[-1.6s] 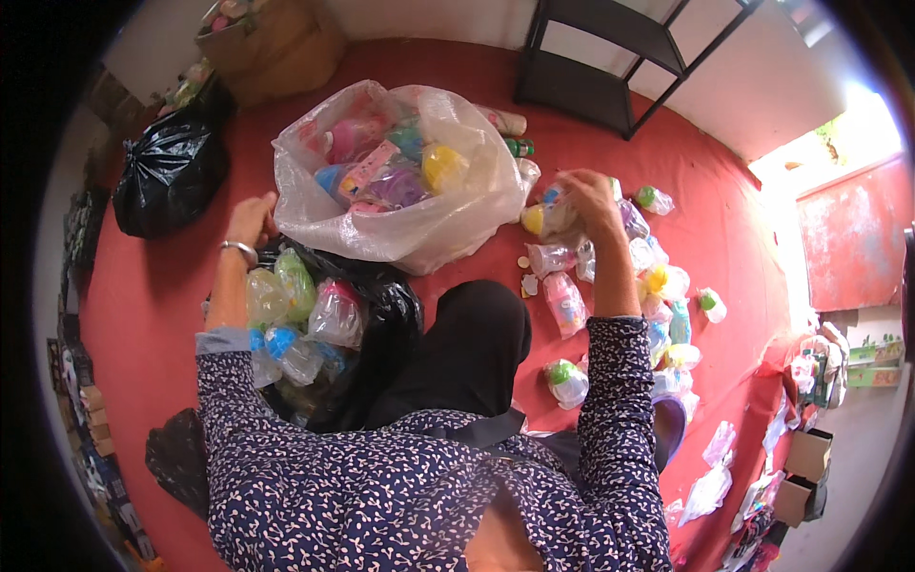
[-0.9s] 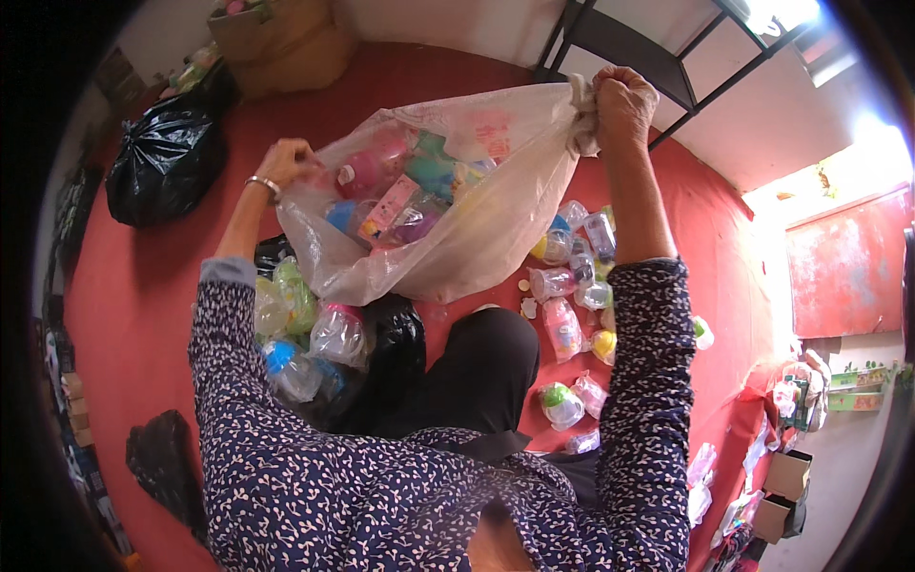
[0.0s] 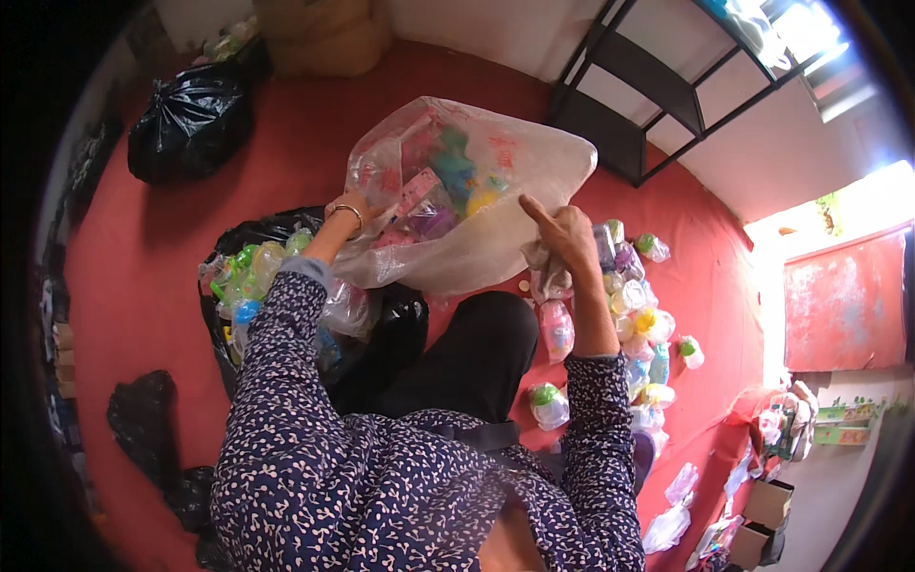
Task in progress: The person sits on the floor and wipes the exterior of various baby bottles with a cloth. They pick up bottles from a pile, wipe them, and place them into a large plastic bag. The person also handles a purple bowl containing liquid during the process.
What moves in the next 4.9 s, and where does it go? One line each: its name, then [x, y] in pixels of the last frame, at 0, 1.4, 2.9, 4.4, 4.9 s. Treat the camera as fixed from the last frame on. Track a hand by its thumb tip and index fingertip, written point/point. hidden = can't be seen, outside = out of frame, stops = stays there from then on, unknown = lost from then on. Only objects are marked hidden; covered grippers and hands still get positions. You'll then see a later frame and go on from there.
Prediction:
large translucent plastic bag of bottles: [457, 197] [449, 179] [460, 193] stops
purple bottle in clear wrapper: hidden hidden [623, 446] [623, 446] [625, 427]
gray wiping cloth: [548, 266] [586, 267] [582, 404] [557, 418] [550, 411]
left hand: [380, 208]/[349, 196] [348, 72]/[351, 72] [604, 105]/[608, 67] [596, 379]/[612, 370] [575, 384]/[595, 378]
right hand: [525, 202]/[549, 230] [589, 212]/[583, 222] [605, 378]/[598, 383] [581, 418]/[572, 423] [583, 400]/[570, 411]

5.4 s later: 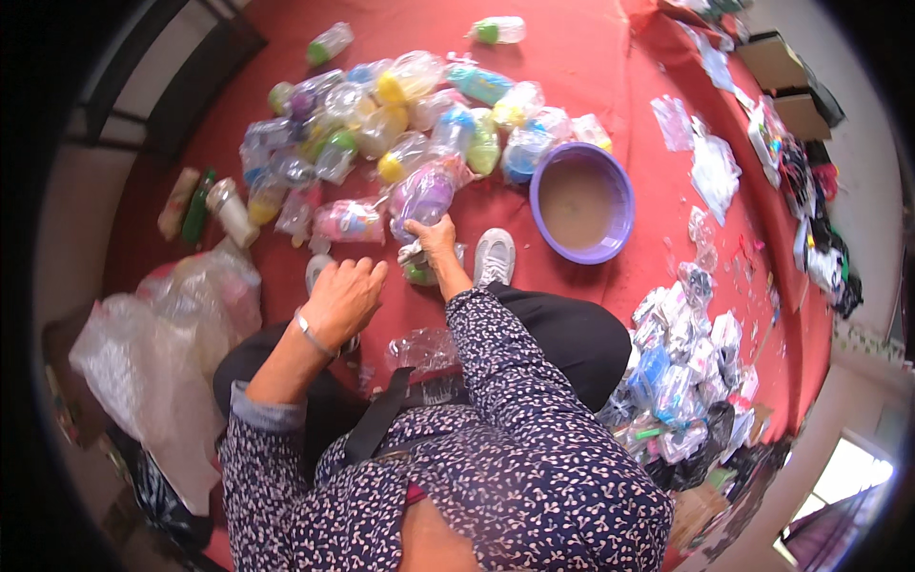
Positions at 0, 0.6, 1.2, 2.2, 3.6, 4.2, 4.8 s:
purple bottle in clear wrapper: [425, 197] [148, 306] [181, 466] [176, 519] [260, 426] [284, 339] [240, 234]
gray wiping cloth: [415, 255] [401, 216] [372, 127] [388, 173] [277, 213] [473, 81] [423, 192]
left hand: [369, 303]/[379, 269] [285, 181]/[298, 152] [333, 252]/[349, 194] [321, 298]/[343, 207] [316, 208]/[329, 189] [265, 193]/[290, 168] [202, 196]/[221, 167]
right hand: [407, 224]/[427, 213] [316, 221]/[322, 152] [385, 111]/[377, 100] [365, 153]/[360, 136] [284, 193]/[284, 173] [468, 79]/[467, 65] [412, 178]/[398, 171]

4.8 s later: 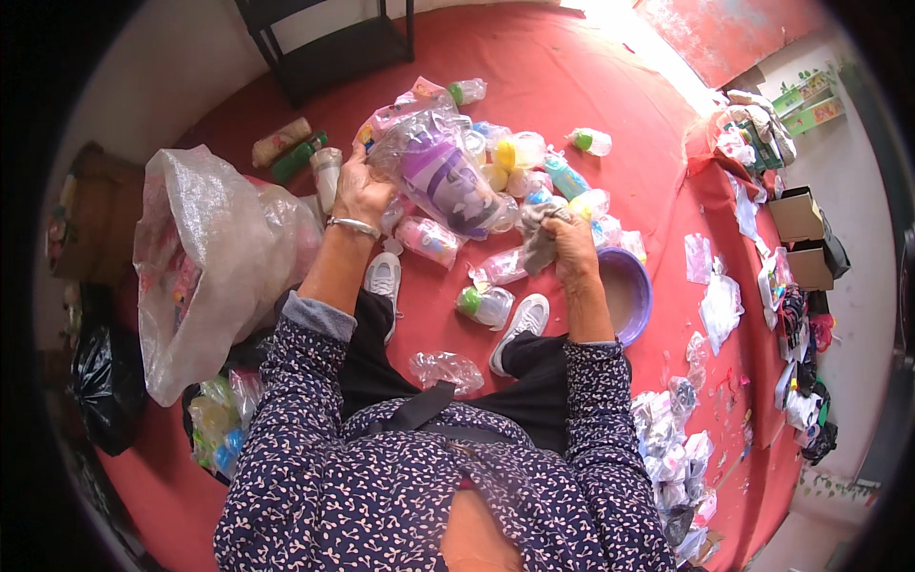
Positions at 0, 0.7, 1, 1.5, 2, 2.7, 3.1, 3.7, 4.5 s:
purple bottle in clear wrapper: [446, 179] [444, 164] [461, 195] [476, 222] [431, 167] [478, 211] [469, 211] [458, 223] [475, 275]
gray wiping cloth: [539, 233] [488, 224] [518, 196] [562, 184] [515, 243] [534, 233] [518, 172] [547, 232] [592, 221]
left hand: [359, 140]/[388, 130] [442, 171]/[461, 166] [459, 185]/[465, 180] [480, 223]/[478, 192] [423, 157]/[440, 157] [467, 201]/[485, 195] [438, 188]/[498, 208] [426, 196]/[502, 221] [473, 225]/[490, 225]
right hand: [537, 220]/[527, 212] [471, 214]/[482, 199] [532, 190]/[527, 171] [589, 166]/[588, 153] [524, 206]/[514, 204] [550, 181]/[545, 182] [539, 173]/[537, 158] [558, 171]/[547, 171] [606, 174]/[602, 179]

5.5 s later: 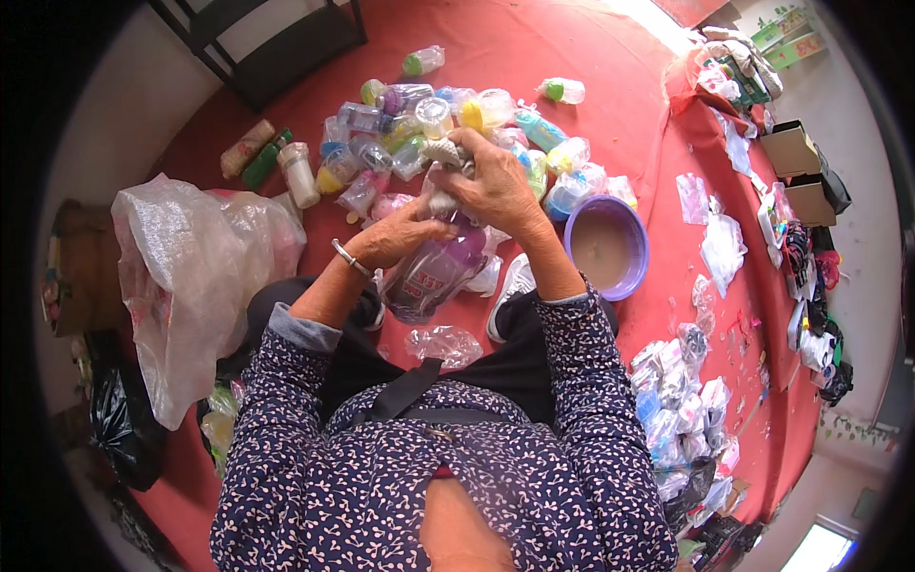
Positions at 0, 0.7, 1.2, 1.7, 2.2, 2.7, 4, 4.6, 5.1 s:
purple bottle in clear wrapper: [435, 263] [441, 259] [435, 227] [443, 231] [427, 192] [390, 155] [441, 208] [451, 212] [442, 221]
gray wiping cloth: [446, 164] [479, 142] [440, 144] [492, 110] [514, 128] [516, 171] [537, 169] [548, 154] [451, 141]
left hand: [450, 232]/[464, 199] [426, 217]/[436, 209] [427, 181]/[443, 162] [436, 188]/[446, 168] [390, 144]/[411, 136] [338, 129]/[367, 114] [438, 189]/[455, 181] [450, 211]/[454, 196] [451, 212]/[452, 189]
right hand: [443, 169]/[452, 144] [497, 150]/[495, 129] [467, 133]/[462, 107] [492, 123]/[508, 98] [514, 117]/[505, 115] [527, 137]/[508, 141] [542, 111]/[525, 125] [541, 131]/[546, 118] [465, 135]/[465, 127]

